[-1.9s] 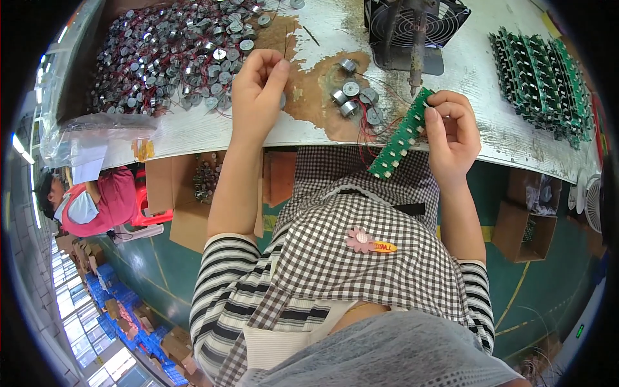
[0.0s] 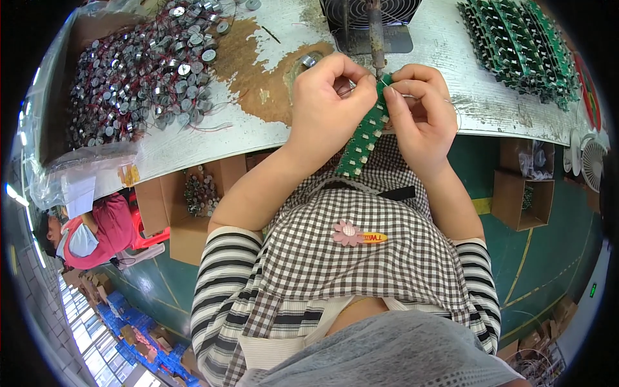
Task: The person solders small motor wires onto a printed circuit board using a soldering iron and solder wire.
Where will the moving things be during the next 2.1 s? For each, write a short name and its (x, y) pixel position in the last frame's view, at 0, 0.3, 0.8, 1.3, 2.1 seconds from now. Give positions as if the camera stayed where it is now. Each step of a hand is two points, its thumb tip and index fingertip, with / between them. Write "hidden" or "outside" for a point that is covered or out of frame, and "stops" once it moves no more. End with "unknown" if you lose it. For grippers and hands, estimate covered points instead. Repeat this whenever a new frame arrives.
green circuit board strip: (368, 130) (365, 134) (357, 137) (300, 134) (301, 93)
thin solder wire: (403, 95) (407, 105) (406, 97) (331, 167) hidden
bunch of small wired silver motors: (311, 64) (311, 64) (311, 64) (306, 150) (311, 120)
left hand: (371, 84)/(365, 85) (371, 91)/(364, 89) (322, 157)/(335, 146) (281, 100)/(298, 106) (264, 85)/(289, 85)
right hand: (389, 93)/(395, 89) (386, 102)/(393, 97) (392, 100)/(400, 97) (303, 146)/(305, 137) (321, 97)/(324, 91)

